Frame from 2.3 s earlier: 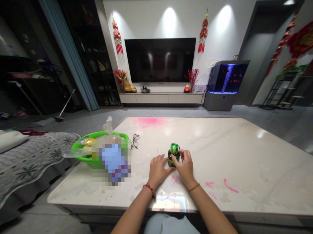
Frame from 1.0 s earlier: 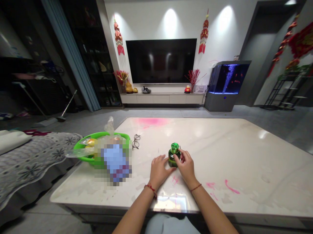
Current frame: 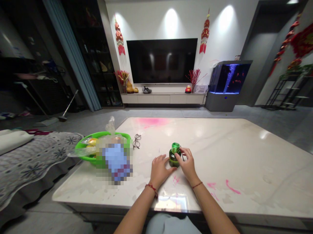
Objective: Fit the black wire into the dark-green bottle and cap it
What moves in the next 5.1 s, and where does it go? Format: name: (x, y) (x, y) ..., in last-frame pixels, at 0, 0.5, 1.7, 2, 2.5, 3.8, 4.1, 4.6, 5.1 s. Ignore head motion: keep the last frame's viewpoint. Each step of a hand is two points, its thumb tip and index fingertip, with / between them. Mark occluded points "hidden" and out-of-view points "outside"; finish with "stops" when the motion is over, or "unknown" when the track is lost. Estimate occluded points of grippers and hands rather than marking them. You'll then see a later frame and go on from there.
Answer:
shiny green cap: (176, 148) (176, 148) (176, 146) (176, 146) (176, 145) (185, 145) (184, 146) (186, 151) (184, 154)
right hand: (177, 154)/(178, 149) (178, 155)/(178, 150) (176, 154)/(177, 148) (176, 154)/(177, 148) (176, 153)/(178, 147) (184, 152)/(186, 147) (184, 153)/(186, 148) (186, 157)/(188, 151) (185, 160)/(186, 155)

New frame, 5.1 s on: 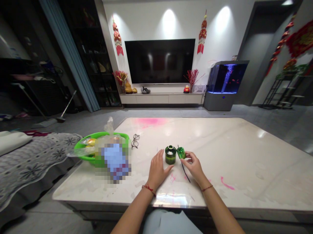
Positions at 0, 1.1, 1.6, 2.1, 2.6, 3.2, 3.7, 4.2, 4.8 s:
shiny green cap: (181, 153) (181, 158) (180, 160) (179, 160) (185, 155) (194, 156) stops
left hand: (172, 165)/(165, 150) (173, 165)/(177, 160) (175, 167)/(176, 160) (175, 168)/(175, 164) (170, 163)/(171, 162) (169, 161)/(166, 155) (170, 161)/(166, 157) stops
right hand: (182, 159)/(183, 153) (184, 160)/(185, 154) (181, 162)/(181, 155) (179, 164)/(179, 154) (184, 157)/(188, 151) (191, 158)/(195, 151) (191, 159)/(193, 152) (186, 158)/(185, 154) (182, 163)/(183, 165)

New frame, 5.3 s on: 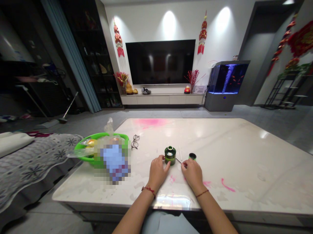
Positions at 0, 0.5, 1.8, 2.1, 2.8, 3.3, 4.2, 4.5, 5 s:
black wire: (180, 162) (182, 153) (179, 157) (181, 153) (183, 154) (184, 146) (188, 135) (184, 137) (180, 139)
left hand: (169, 162)/(166, 160) (169, 162)/(166, 160) (162, 159)/(164, 156) (164, 159)/(165, 158) (167, 161)/(167, 161) stops
right hand: (184, 163)/(183, 166) (187, 158)/(185, 160) (184, 159)/(184, 156) (182, 161)/(180, 160) (186, 154)/(184, 155) (190, 141)/(189, 142) (191, 132)/(192, 134) (185, 136)/(185, 137) (178, 141)/(178, 141)

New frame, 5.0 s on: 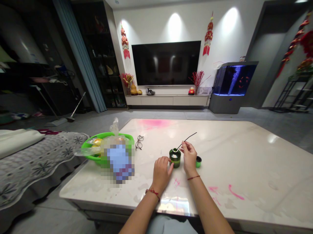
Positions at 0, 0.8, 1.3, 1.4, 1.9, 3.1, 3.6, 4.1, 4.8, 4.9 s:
left hand: (172, 164)/(172, 163) (172, 163)/(171, 163) (171, 163)/(171, 163) (171, 162)/(171, 163) (171, 162)/(171, 167) (168, 162)/(166, 152) (163, 158)/(160, 153) (164, 158)/(163, 155) (167, 160)/(167, 157) (167, 160)/(167, 157)
right hand: (184, 143)/(183, 143) (188, 149)/(185, 148) (184, 161)/(181, 155) (184, 162)/(181, 158) (184, 162)/(182, 158) (178, 157)/(178, 151) (175, 158)/(177, 150) (177, 157)/(180, 149) (182, 151)/(181, 149) (185, 147)/(184, 145)

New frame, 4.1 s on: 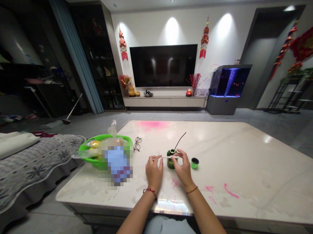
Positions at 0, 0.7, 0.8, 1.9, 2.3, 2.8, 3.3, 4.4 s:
short white stick: (169, 157) (172, 156) (175, 151) (174, 151) (174, 150) hidden hidden hidden
left hand: (162, 160)/(161, 156) (165, 161)/(165, 158) (165, 161)/(165, 158) (166, 162)/(166, 161) (168, 163)/(167, 162) (169, 163)/(168, 164) stops
right hand: (174, 158)/(177, 150) (179, 152)/(178, 150) (182, 148)/(181, 146) (172, 150)/(172, 151) (173, 150)/(172, 150) (174, 151)/(172, 151) (174, 151)/(171, 152) (180, 150)/(177, 147)

